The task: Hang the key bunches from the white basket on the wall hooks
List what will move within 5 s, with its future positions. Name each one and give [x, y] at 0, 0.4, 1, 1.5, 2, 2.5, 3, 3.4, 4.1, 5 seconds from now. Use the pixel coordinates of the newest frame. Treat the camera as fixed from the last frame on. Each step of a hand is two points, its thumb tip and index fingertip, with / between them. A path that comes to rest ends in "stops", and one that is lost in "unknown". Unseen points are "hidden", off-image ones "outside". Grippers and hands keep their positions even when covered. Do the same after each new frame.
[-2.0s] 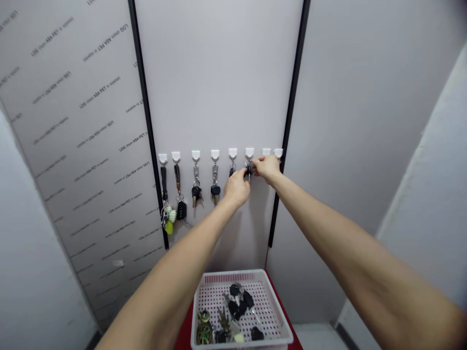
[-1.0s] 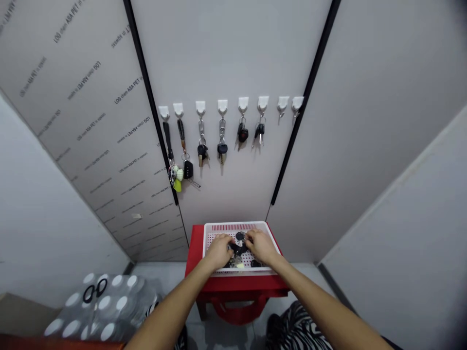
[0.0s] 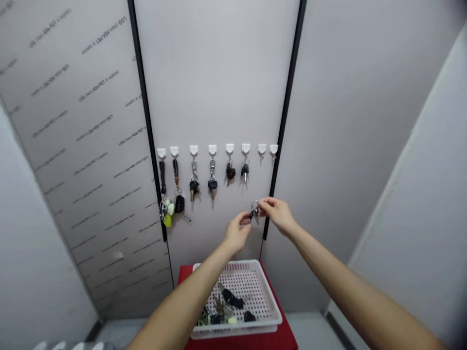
wide bunch of black-headed keys: [254, 211] [259, 168] stops
bunch of long black keys: [233, 298] [233, 298] [233, 298] [226, 298] [227, 289] [247, 257] [277, 180] [276, 165] [274, 169] [274, 169]
left hand: [249, 226]/[251, 214] [256, 191]/[255, 178] [221, 265]/[226, 257] [217, 296]/[225, 290] [215, 288]/[223, 283] [242, 268]/[242, 252] [275, 189]/[273, 176] [277, 179]/[275, 168] [218, 201]/[200, 177] [176, 198]/[162, 188]
right hand: [258, 203]/[258, 206] [266, 157]/[265, 159] [245, 245]/[241, 242] [233, 304]/[225, 299] [232, 287]/[230, 291] [249, 251]/[246, 247] [279, 170]/[280, 169] [279, 155]/[278, 155] [228, 203]/[242, 171] [187, 176]/[190, 179]

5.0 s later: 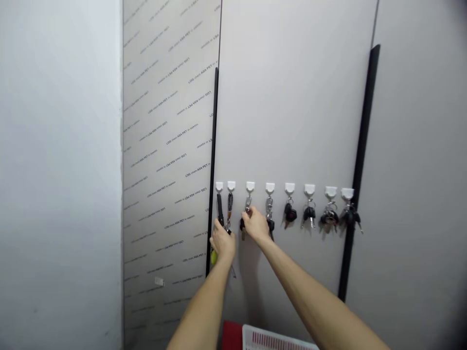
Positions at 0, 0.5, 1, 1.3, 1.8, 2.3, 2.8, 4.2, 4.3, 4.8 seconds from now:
key bunch with green charms and black strap: [217, 238] [209, 203] [219, 205] [253, 342] outside stops
black car fob with brown strap: [230, 212] [224, 190] [229, 191] [271, 327] outside stops
bunch of several keys with metal clip: [246, 218] [260, 195] [251, 204] [292, 323] hidden hidden hidden hidden hidden hidden
dark round-headed keys with metal clip: [270, 219] [270, 219] [270, 219] [270, 219] [268, 221] [271, 193] [287, 224] hidden hidden hidden
compact black key bunch: [290, 214] [290, 214] [290, 214] [290, 214] [290, 213] [287, 190] [286, 201] hidden hidden hidden
black and silver key bunch: [309, 215] [309, 215] [309, 215] [309, 215] [309, 215] [309, 215] hidden [310, 209] [312, 196] [336, 241]
wide bunch of black-headed keys: [328, 219] [328, 219] [328, 219] [328, 219] [328, 219] [328, 219] [328, 219] [333, 214] [338, 203] [342, 219]
left hand: [230, 234]/[217, 220] [218, 179]/[220, 184] [222, 176]/[223, 184] [271, 285]/[271, 299] [278, 239]/[269, 230] [274, 188]/[275, 192] [297, 222]/[298, 226] [311, 214]/[315, 220] [313, 200]/[315, 208] [331, 242]/[335, 254]
right hand: [245, 212]/[246, 215] [256, 185]/[256, 193] [245, 193]/[247, 203] [279, 307]/[285, 322] [294, 222]/[298, 210] [296, 192]/[291, 192] [299, 202]/[288, 197] [344, 212]/[338, 213] [346, 201]/[340, 204] [352, 223]/[346, 221]

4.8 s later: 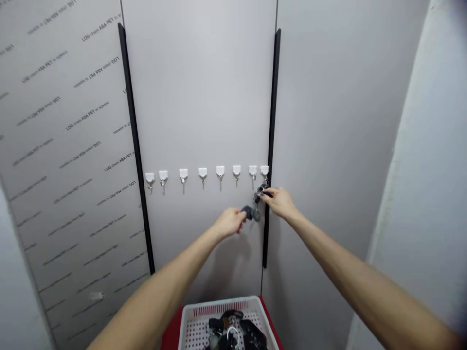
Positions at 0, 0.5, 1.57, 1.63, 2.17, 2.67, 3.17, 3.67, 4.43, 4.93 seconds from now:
key bunch with green charms and black strap: outside outside outside outside outside outside [213, 349] outside outside [210, 344]
black and silver key bunch: [250, 213] [230, 249] hidden hidden hidden hidden hidden hidden hidden hidden
wide bunch of black-headed keys: [260, 193] [262, 175] hidden hidden hidden hidden hidden hidden hidden hidden
left hand: [244, 215]/[247, 224] [225, 248]/[224, 260] [205, 326]/[208, 324] [204, 313]/[206, 321] [190, 236]/[204, 271] [218, 307]/[218, 335] [211, 347]/[213, 337] [195, 311]/[197, 317] [212, 349]/[208, 348] [212, 314]/[214, 337]
right hand: [261, 195]/[260, 194] [269, 168]/[270, 177] [235, 307]/[242, 327] [234, 302]/[240, 324] [229, 238]/[226, 274] [223, 299]/[235, 328] [234, 323]/[236, 333] [239, 316]/[241, 325] outside outside/[213, 336]

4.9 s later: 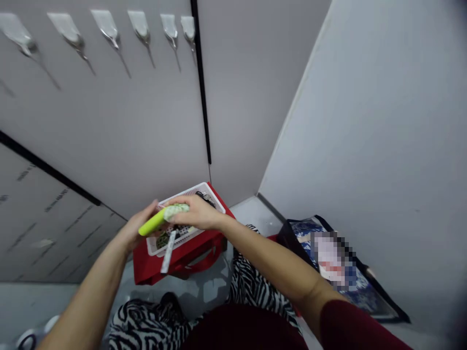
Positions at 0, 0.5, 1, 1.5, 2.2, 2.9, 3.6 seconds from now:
key bunch with green charms and black strap: [165, 217] [165, 229] [123, 214] [32, 166] [59, 168] stops
dark round-headed keys with metal clip: hidden hidden hidden hidden hidden [181, 217] [160, 195]
left hand: [162, 201]/[169, 213] [150, 201]/[156, 195] [94, 179]/[103, 177] outside [7, 148]/outside [174, 228]/[179, 217] [161, 206]/[163, 205]
right hand: [171, 220]/[162, 211] [177, 237]/[158, 239] [76, 154]/[88, 163] outside [50, 138]/[52, 134] [187, 215]/[184, 213] [160, 186]/[165, 181]

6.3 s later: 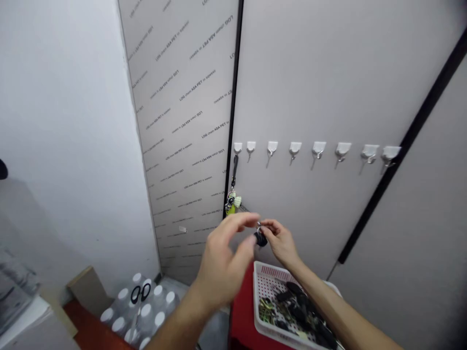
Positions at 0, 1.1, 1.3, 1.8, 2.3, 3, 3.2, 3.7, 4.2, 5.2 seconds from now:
black car fob with brown strap: hidden hidden hidden hidden [293, 271] [271, 192] [268, 192] [264, 189] stops
dark round-headed keys with metal clip: [260, 236] [247, 172] [247, 177] stops
left hand: [242, 227]/[245, 219] [247, 185]/[245, 178] [262, 242]/[264, 233] [291, 286]/[296, 286] [299, 231]/[294, 226] [274, 180]/[272, 179] [272, 183]/[270, 182] [273, 241]/[275, 234] [281, 294]/[283, 296] [294, 264]/[296, 263]
right hand: [260, 227]/[259, 224] [263, 194]/[256, 189] [291, 256]/[282, 254] [307, 302]/[296, 284] [301, 246]/[293, 246] [273, 161]/[271, 167] [271, 164]/[269, 172] [299, 251]/[293, 249] [302, 316]/[298, 310] [297, 271]/[290, 273]

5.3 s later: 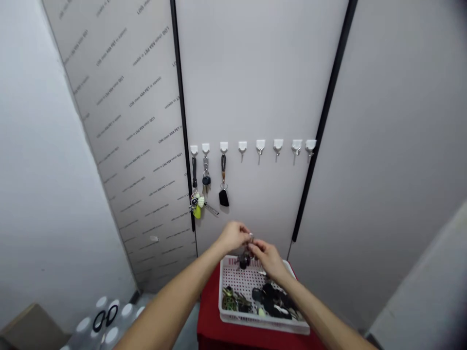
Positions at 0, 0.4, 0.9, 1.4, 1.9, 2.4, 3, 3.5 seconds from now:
bunch of several keys with metal clip: [245, 256] [245, 179] stops
compact black key bunch: hidden hidden hidden hidden hidden hidden [260, 243] [259, 162]
left hand: [247, 236]/[249, 235] [244, 186]/[244, 174] [238, 188]/[238, 179] [256, 292]/[259, 279] [252, 271]/[253, 273] [248, 270]/[251, 267] [252, 247]/[257, 254] [257, 175]/[258, 170]
right hand: [249, 244]/[245, 249] [241, 166]/[241, 171] [241, 168]/[241, 174] [272, 295]/[267, 290] [283, 285]/[272, 284] [275, 280]/[271, 281] [265, 238]/[264, 238] [263, 154]/[262, 153]

